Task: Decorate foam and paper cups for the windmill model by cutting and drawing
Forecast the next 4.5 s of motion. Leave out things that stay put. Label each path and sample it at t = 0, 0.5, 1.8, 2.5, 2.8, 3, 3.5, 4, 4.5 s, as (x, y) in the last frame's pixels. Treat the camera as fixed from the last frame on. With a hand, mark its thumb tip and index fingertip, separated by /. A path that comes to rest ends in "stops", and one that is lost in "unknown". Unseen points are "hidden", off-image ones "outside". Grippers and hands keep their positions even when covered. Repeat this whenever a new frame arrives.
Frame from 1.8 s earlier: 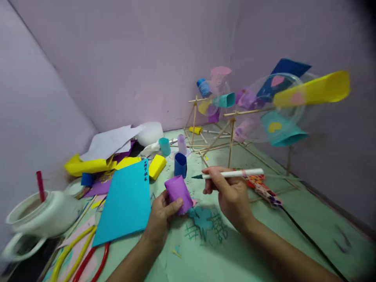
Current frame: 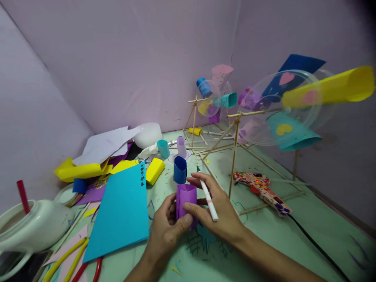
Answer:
purple paper cup: (186, 205) (186, 202) (180, 198) (184, 201) stops
white marker with green tip: (208, 196) (212, 185) (219, 185) (209, 193) (207, 195) (208, 193) (236, 178) (205, 197) (236, 181)
left hand: (192, 212)/(185, 193) (186, 212)/(182, 192) (185, 213)/(179, 189) (189, 212)/(179, 190) (189, 211)/(179, 191) (186, 209)/(179, 190) (183, 203)/(176, 192) (184, 204)/(179, 191) (182, 200)/(177, 192)
right hand: (188, 206)/(191, 176) (194, 196)/(195, 171) (203, 177)/(198, 169) (187, 207)/(190, 179) (186, 208)/(188, 180) (186, 205)/(189, 180) (218, 172)/(204, 172) (191, 204)/(188, 179) (212, 179)/(204, 176)

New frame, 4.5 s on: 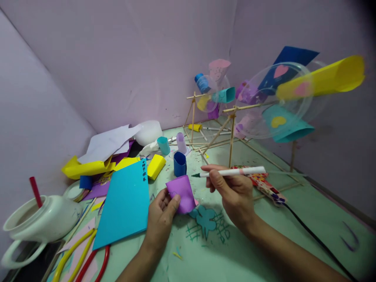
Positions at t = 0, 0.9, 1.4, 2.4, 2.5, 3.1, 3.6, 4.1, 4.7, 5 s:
white marker with green tip: (230, 172) (217, 188) (215, 190) (215, 191) (215, 191) (214, 192) (219, 184) (201, 191) (215, 190) (213, 191)
right hand: (208, 172)/(201, 169) (196, 186)/(191, 187) (195, 187)/(189, 188) (195, 186)/(190, 186) (195, 187)/(191, 187) (194, 187)/(188, 187) (200, 182)/(196, 186) (188, 198)/(187, 172) (197, 187)/(191, 191) (194, 189)/(188, 192)

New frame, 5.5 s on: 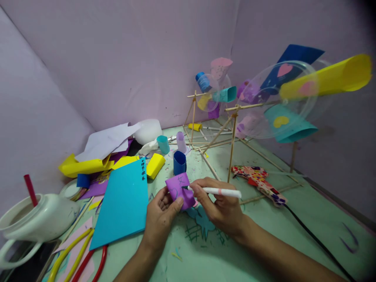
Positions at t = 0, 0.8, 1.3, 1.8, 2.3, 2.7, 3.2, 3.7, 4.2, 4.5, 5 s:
white marker with green tip: (213, 190) (216, 189) (214, 189) (217, 189) (217, 188) (216, 188) (219, 190) (226, 189) (198, 190) (199, 186) (221, 183)
right hand: (194, 189)/(189, 193) (198, 187)/(193, 192) (196, 187)/(192, 194) (198, 186)/(192, 190) (198, 185)/(193, 190) (198, 185)/(193, 192) (199, 186)/(193, 191) (204, 179)/(197, 171) (179, 203)/(185, 168) (185, 193)/(187, 164) (204, 181)/(197, 187)

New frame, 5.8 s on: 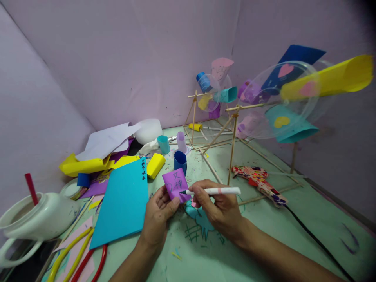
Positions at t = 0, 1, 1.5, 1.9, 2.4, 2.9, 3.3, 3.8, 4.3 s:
purple paper cup: (177, 186) (177, 186) (176, 186) (176, 185) (176, 186) (176, 186) (177, 186) (178, 187) (189, 196)
white marker with green tip: (211, 191) (213, 192) (215, 190) (215, 190) (218, 190) (217, 190) (214, 192) (217, 179) (209, 181)
left hand: (181, 196)/(174, 182) (181, 196)/(173, 181) (180, 195)/(172, 181) (180, 196)/(172, 181) (180, 196)/(172, 181) (180, 197)/(172, 182) (181, 197)/(172, 181) (181, 197)/(179, 180) (185, 204)/(190, 186)
right hand: (195, 189)/(189, 194) (195, 190)/(189, 196) (197, 188)/(191, 194) (197, 186)/(191, 193) (199, 187)/(193, 193) (199, 188)/(193, 193) (196, 189)/(193, 201) (203, 172)/(198, 163) (195, 185)/(192, 174)

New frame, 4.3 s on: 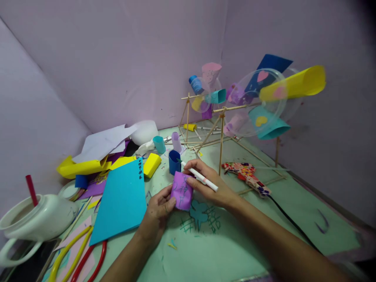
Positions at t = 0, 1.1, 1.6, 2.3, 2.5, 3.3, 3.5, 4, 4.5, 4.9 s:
purple paper cup: (182, 190) (183, 193) (184, 192) (178, 194) (179, 193) (182, 198) (181, 200) (180, 197) (173, 192) (178, 193)
white marker with green tip: (200, 176) (203, 184) (204, 184) (199, 181) (199, 182) (196, 185) (195, 187) (193, 186) (212, 169) (196, 181)
left hand: (179, 198)/(184, 183) (174, 192)/(179, 183) (183, 206)/(180, 183) (171, 205)/(181, 184) (181, 206)/(178, 181) (184, 204)/(182, 184) (188, 207)/(183, 186) (187, 204)/(178, 184) (177, 196)/(173, 182) (184, 201)/(177, 182)
right hand: (187, 180)/(185, 171) (188, 197)/(195, 180) (187, 192)/(195, 179) (187, 182)/(193, 175) (188, 186)/(193, 176) (183, 185)/(188, 177) (183, 188)/(188, 181) (179, 196)/(184, 181) (194, 167)/(197, 162) (180, 192)/(183, 174)

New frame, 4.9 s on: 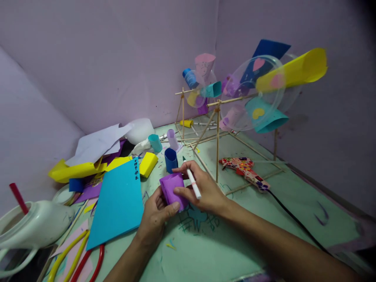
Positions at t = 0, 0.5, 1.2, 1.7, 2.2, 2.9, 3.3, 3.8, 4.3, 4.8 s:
white marker with green tip: (192, 179) (205, 172) (209, 173) (200, 182) (199, 184) (197, 184) (196, 184) (198, 182) (198, 182) (200, 177)
left hand: (180, 201)/(173, 182) (174, 197)/(170, 181) (174, 193)/(170, 181) (177, 192)/(170, 181) (177, 193)/(171, 181) (177, 192)/(172, 180) (177, 192)/(171, 180) (177, 193)/(171, 180) stops
right hand: (176, 192)/(178, 173) (188, 167)/(188, 164) (190, 174)/(188, 182) (181, 183)/(179, 189) (179, 184)/(177, 189) (178, 184)/(175, 189) (177, 183)/(174, 188) (178, 183)/(177, 190) (179, 183)/(178, 189) (183, 178)/(182, 184)

